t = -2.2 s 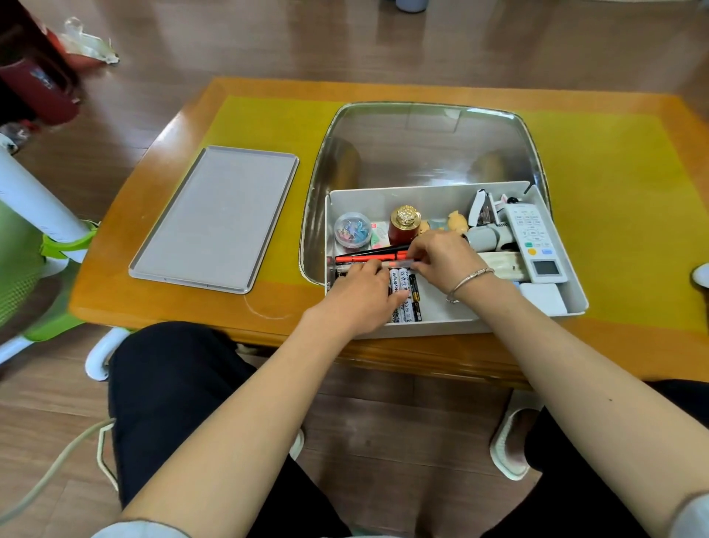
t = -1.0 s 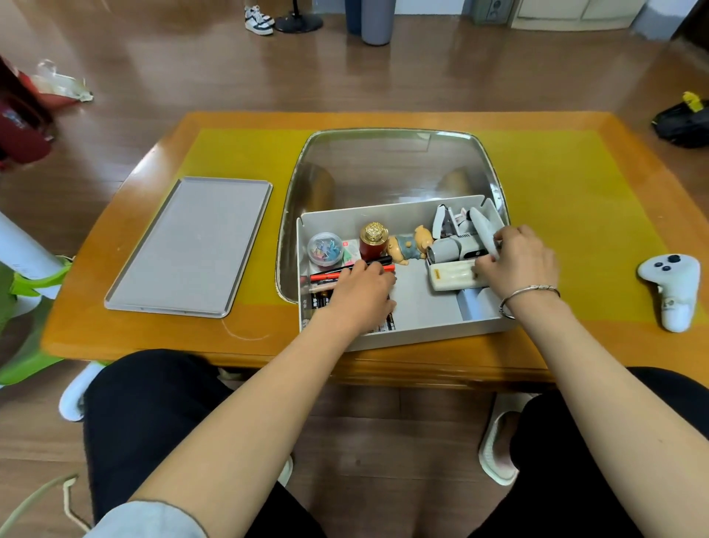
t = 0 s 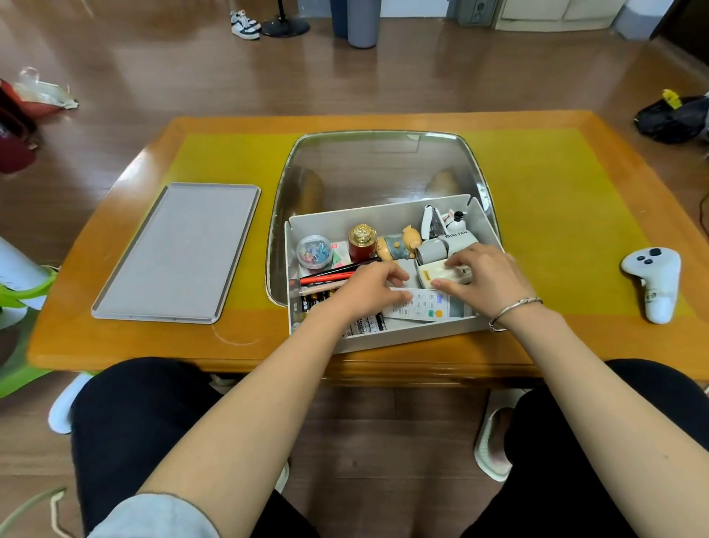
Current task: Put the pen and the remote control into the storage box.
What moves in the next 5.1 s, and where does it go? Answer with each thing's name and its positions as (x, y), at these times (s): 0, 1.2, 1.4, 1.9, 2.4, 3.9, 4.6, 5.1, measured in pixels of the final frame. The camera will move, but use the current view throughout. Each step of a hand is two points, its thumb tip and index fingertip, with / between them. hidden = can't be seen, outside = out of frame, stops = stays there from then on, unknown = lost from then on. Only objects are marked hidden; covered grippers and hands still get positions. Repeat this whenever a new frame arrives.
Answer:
white remote with colored buttons: (427, 305) (397, 284) (399, 288) (407, 289) (411, 288) (415, 297) stops
cream remote control: (445, 272) (446, 274) (450, 272) (449, 273) (449, 273) (445, 274) (435, 244) (406, 260)
left hand: (412, 297)/(408, 277) (397, 292)/(385, 285) (401, 296)/(387, 284) (442, 304)/(415, 298) (465, 320)/(428, 303) (337, 279)/(335, 263) (393, 320)/(386, 297) (406, 261)/(402, 262)
right hand: (431, 281)/(446, 264) (468, 265)/(462, 260) (474, 272)/(465, 260) (469, 273)/(464, 267) (468, 273)/(463, 266) (443, 290)/(433, 262) (445, 246)/(453, 224) (418, 254)/(423, 226)

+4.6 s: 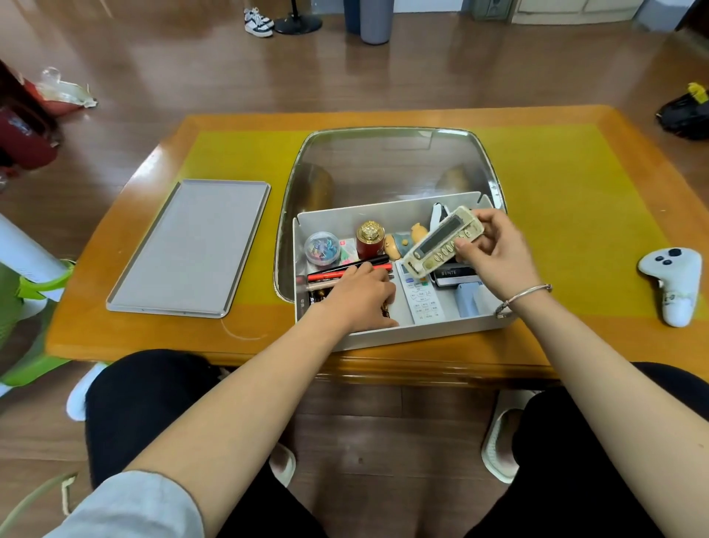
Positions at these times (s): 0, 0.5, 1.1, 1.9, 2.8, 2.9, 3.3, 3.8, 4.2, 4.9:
gray plastic storage box: (408, 272) (408, 272) (408, 272) (408, 272) (408, 272) (408, 272) (408, 271) (403, 263) stops
white remote with colored buttons: (421, 293) (421, 293) (420, 290) (420, 291) (418, 291) (418, 291) (413, 277) stops
cream remote control: (442, 242) (412, 257) (381, 292) (395, 296) (395, 295) (394, 296) (384, 267) stops
left hand: (400, 318)/(393, 295) (413, 259)/(409, 260) (383, 278)/(369, 296) (402, 294)/(384, 300) (394, 292)/(377, 307) (393, 293)/(378, 307) (308, 285)/(279, 238) (303, 254)/(293, 234) stops
right hand: (453, 243)/(462, 222) (426, 252)/(431, 224) (424, 300)/(429, 291) (425, 303)/(419, 288) (421, 304)/(416, 293) (418, 306)/(416, 293) (449, 271)/(443, 266) (477, 264)/(467, 252) (463, 237)/(468, 219) (437, 220)/(451, 204)

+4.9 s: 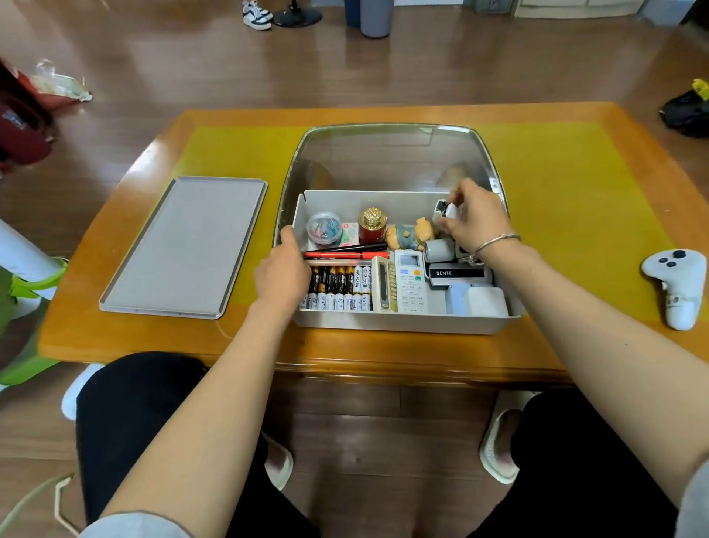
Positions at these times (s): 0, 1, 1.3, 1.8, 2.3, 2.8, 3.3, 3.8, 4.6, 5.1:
small blue and white carton: (445, 212) (440, 260) (445, 276) (441, 300) stops
black and silver stapler: (458, 273) (458, 273) (458, 273) (458, 273) (458, 273) (454, 277) (454, 276) (450, 268) (443, 241) (461, 264)
left hand: (297, 253)/(289, 235) (449, 279)/(435, 249) (447, 321)/(425, 293) (435, 329)/(419, 301) (429, 322)/(420, 297) (429, 324)/(415, 292) (431, 324)/(416, 291) (430, 324)/(415, 291) (417, 253)/(416, 236) (432, 267)/(436, 253)
right hand: (437, 220)/(451, 204) (438, 258)/(441, 245) (437, 268)/(449, 270) (433, 296)/(436, 282) (431, 306)/(434, 293) (454, 270)/(457, 266) (442, 287)/(451, 263) (435, 278)/(443, 255) (455, 224)/(463, 227) (464, 272)/(460, 254)

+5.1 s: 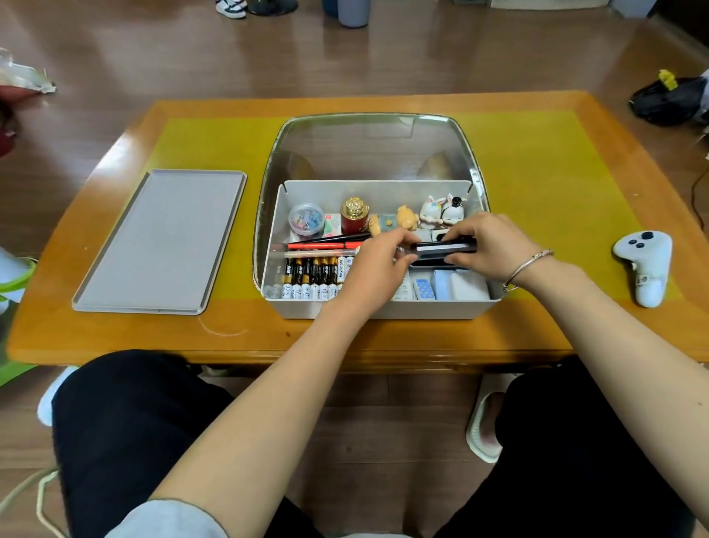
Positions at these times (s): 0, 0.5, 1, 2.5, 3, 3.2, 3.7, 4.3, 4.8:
black and silver stapler: (441, 247) (445, 251) (440, 262) stops
gray and white pocket microscope: (433, 235) (433, 235) (433, 235) (427, 243) (423, 230) (433, 230) (450, 234) (441, 242) (436, 244)
left hand: (414, 254)/(418, 240) (441, 314)/(418, 283) (427, 307)/(434, 281) (446, 308)/(422, 273) (436, 268)/(416, 259) (415, 242)/(396, 221) (421, 254)/(430, 229) (408, 267)/(421, 240) (421, 269)/(422, 246)
right hand: (446, 258)/(441, 240) (459, 252)/(450, 245) (456, 258)/(444, 255) (443, 251)/(436, 227) (432, 248)/(426, 220) (440, 247)/(435, 219) (444, 259)/(434, 218) (445, 253)/(438, 230) (453, 247)/(435, 232)

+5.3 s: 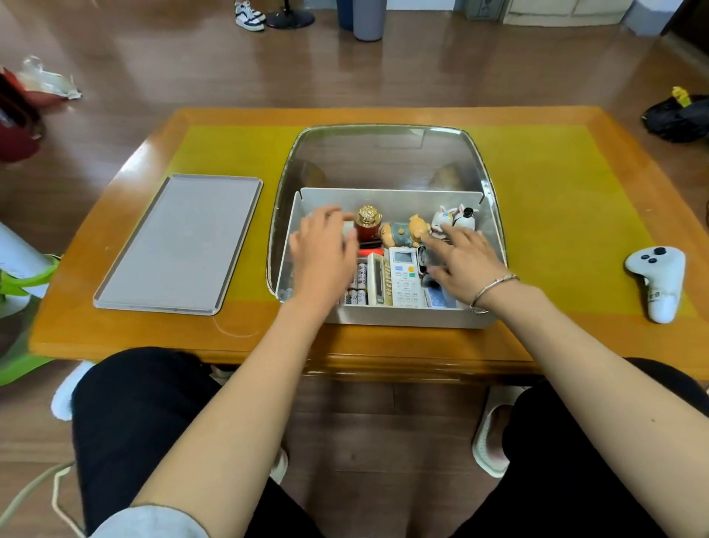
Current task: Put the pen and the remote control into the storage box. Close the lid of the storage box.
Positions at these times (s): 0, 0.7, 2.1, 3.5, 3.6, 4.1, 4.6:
flat gray box lid: (183, 242) (183, 243) (340, 67) (393, 236) (393, 243) (393, 248) (397, 235)
left hand: (350, 227)/(350, 217) (237, 282)/(236, 261) (228, 32)/(248, 18) (292, 222)/(270, 226) (294, 231)/(271, 234) (294, 237)/(275, 238) (307, 226)/(296, 209)
right hand: (428, 266)/(421, 232) (417, 279)/(426, 238) (447, 131)/(478, 93) (490, 236)/(498, 232) (488, 241)/(496, 237) (492, 245)/(498, 238) (497, 238)/(502, 222)

